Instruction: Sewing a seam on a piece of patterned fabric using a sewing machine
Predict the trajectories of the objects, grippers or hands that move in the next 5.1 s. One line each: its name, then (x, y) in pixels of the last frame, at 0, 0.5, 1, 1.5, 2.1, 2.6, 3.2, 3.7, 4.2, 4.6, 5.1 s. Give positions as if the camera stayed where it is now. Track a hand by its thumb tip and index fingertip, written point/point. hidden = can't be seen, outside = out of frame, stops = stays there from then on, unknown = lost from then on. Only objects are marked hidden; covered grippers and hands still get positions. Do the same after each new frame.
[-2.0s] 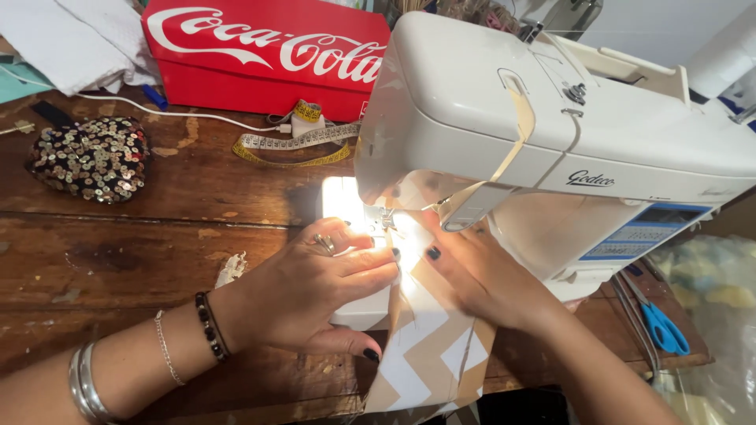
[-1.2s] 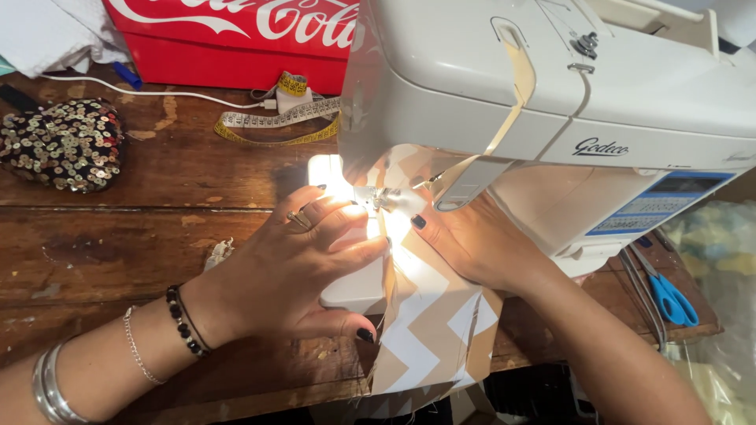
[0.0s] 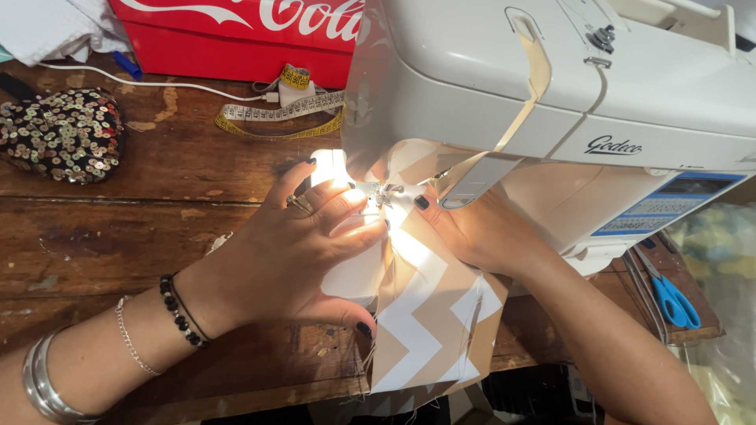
beige and white chevron fabric: (432, 287) (433, 285) (432, 283) (430, 280) (442, 299) (451, 310) (447, 310) (436, 317) (429, 307) (427, 308) (436, 302)
left hand: (373, 337)/(381, 229) (370, 343)/(378, 223) (369, 346)/(378, 217) (372, 338)/(376, 216) (392, 317)/(358, 349) (371, 343)/(374, 377) (388, 339)/(386, 362) (387, 265)/(363, 309) (360, 269)/(359, 303) (363, 281)/(371, 302) (367, 302)/(369, 303)
right hand: (422, 193)/(441, 217) (419, 188)/(427, 213) (422, 185)/(434, 214) (421, 182)/(418, 199) (417, 213)/(413, 209) (400, 234)/(387, 227) (400, 226)/(389, 238) (407, 227)/(414, 245) (455, 224)/(425, 244) (441, 230)/(395, 256) (418, 221)/(387, 231)

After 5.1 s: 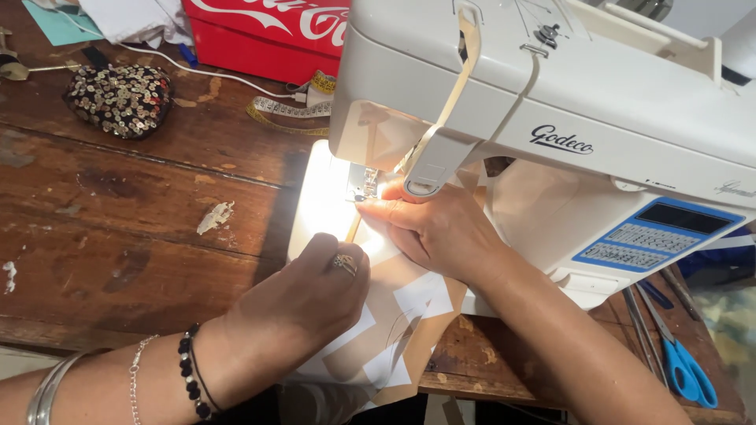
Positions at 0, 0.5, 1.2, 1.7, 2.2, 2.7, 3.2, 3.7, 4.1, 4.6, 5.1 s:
beige and white chevron fabric: (397, 290) (401, 299) (376, 261) (384, 233) (384, 234) (386, 272) (386, 274) (384, 272) stops
left hand: (330, 276)/(335, 281) (346, 267)/(344, 280) (302, 279)/(349, 231) (311, 290)/(349, 232) (309, 295)/(346, 231) (318, 299)/(354, 230) (318, 295)/(355, 225) (316, 299)/(354, 220) (317, 302)/(354, 218) (324, 308)/(357, 214) (328, 309)/(354, 212)
right hand: (392, 210)/(360, 212) (417, 237)/(362, 250) (411, 250)/(391, 234) unknown

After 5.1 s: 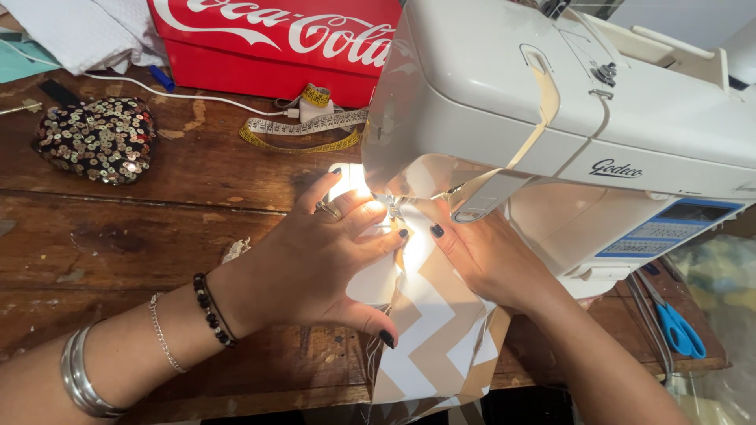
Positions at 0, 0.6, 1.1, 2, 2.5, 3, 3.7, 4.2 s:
beige and white chevron fabric: (437, 297) (437, 298) (437, 296) (437, 293) (438, 292) (441, 290) (451, 302) (452, 311)
left hand: (393, 347)/(397, 243) (395, 334)/(396, 237) (394, 327)/(395, 232) (394, 336)/(395, 239) (393, 328)/(395, 232) (395, 332)/(399, 241) (405, 324)/(370, 355) (414, 339)/(386, 379)
right hand: (435, 218)/(404, 197) (437, 217)/(419, 221) (438, 213)/(448, 235) (433, 202)/(431, 227) (436, 199)/(461, 228) (439, 198)/(446, 219) (418, 231)/(392, 223) (416, 230)/(392, 235)

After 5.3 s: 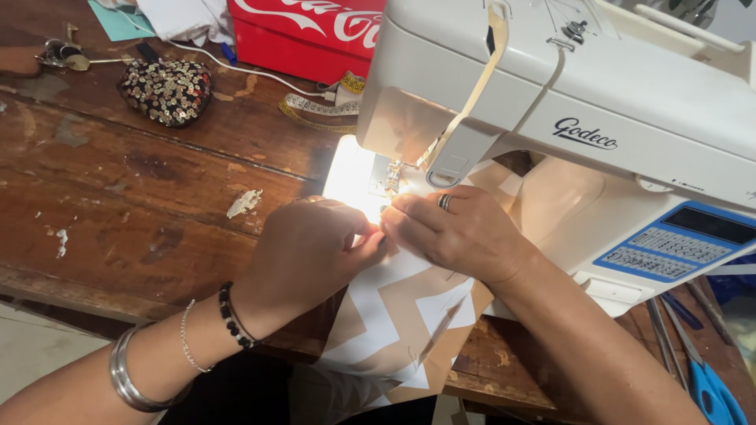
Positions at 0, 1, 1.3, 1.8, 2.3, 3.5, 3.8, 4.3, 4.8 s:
beige and white chevron fabric: (406, 293) (405, 291) (402, 286) (401, 286) (398, 292) (420, 281) (413, 287) (405, 269) (396, 247)
left hand: (376, 235)/(347, 259) (358, 248)/(349, 265) (354, 258)/(367, 260) (359, 263)/(362, 257) (365, 224)/(340, 249) (359, 264)/(360, 268) (350, 257)/(354, 278) (363, 251)/(373, 225) (332, 245)/(374, 219)
right hand: (392, 221)/(388, 216) (400, 216)/(381, 218) (392, 213)/(374, 202) (387, 209)/(378, 204) (383, 214)/(379, 213) (430, 204)/(385, 205) (419, 229)/(374, 229) (411, 239)/(445, 260) (442, 226)/(409, 211)

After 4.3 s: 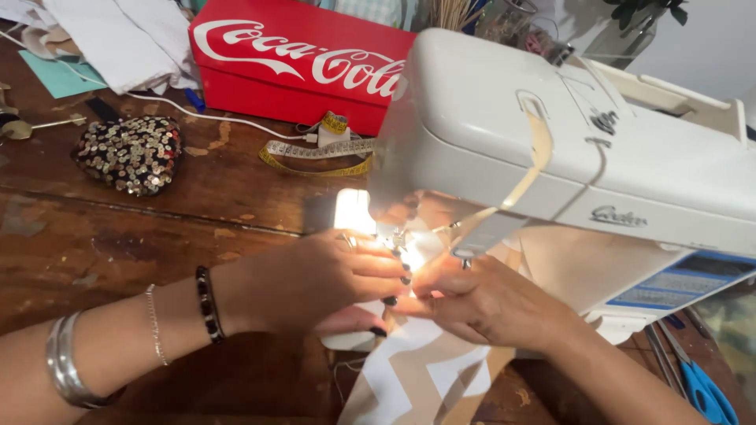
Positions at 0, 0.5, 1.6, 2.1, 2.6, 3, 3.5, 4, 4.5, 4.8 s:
beige and white chevron fabric: (430, 342) (420, 323) (423, 320) (423, 339) (426, 342) (426, 342) (426, 340) (425, 338) stops
left hand: (387, 333)/(390, 299) (361, 343)/(392, 294) (367, 375)/(391, 295) (372, 373)/(395, 292) (369, 386)/(395, 283) (369, 382)/(393, 280) (371, 380)/(392, 277) (373, 369)/(390, 271) (377, 363)/(390, 261) (378, 358)/(389, 272)
right hand: (428, 305)/(467, 324) (457, 286)/(423, 275) (489, 280)/(473, 260) (430, 270)/(439, 275) (432, 262)/(429, 259) (431, 259)/(432, 257) (433, 250)/(454, 278) (427, 239)/(415, 262) (429, 239)/(438, 272) (436, 239)/(447, 274)

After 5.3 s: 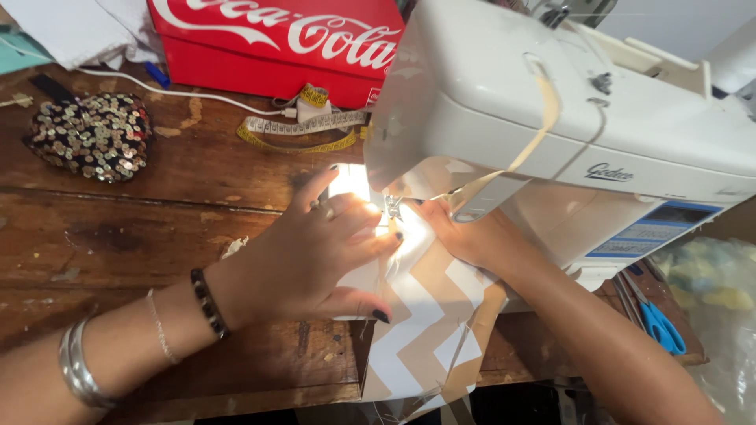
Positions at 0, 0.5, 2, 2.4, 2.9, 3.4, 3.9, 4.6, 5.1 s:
beige and white chevron fabric: (432, 293) (450, 316) (438, 329) (431, 325) (432, 326) (433, 323) (430, 321) (418, 319) (417, 319)
left hand: (385, 317)/(393, 244) (415, 323)/(374, 353) (402, 282)/(375, 321) (385, 275)/(373, 315) (394, 272)/(368, 314) (377, 275)/(371, 311) (358, 287)/(377, 306) (377, 271)/(364, 304) (377, 246)/(349, 287)
right hand: (426, 200)/(449, 230) (411, 236)/(393, 231) (413, 250)/(407, 244) (410, 247)/(403, 246) (411, 239)/(422, 254) (422, 237)/(416, 239) (452, 235)/(411, 257) (402, 238)/(391, 226) (398, 245)/(400, 228)

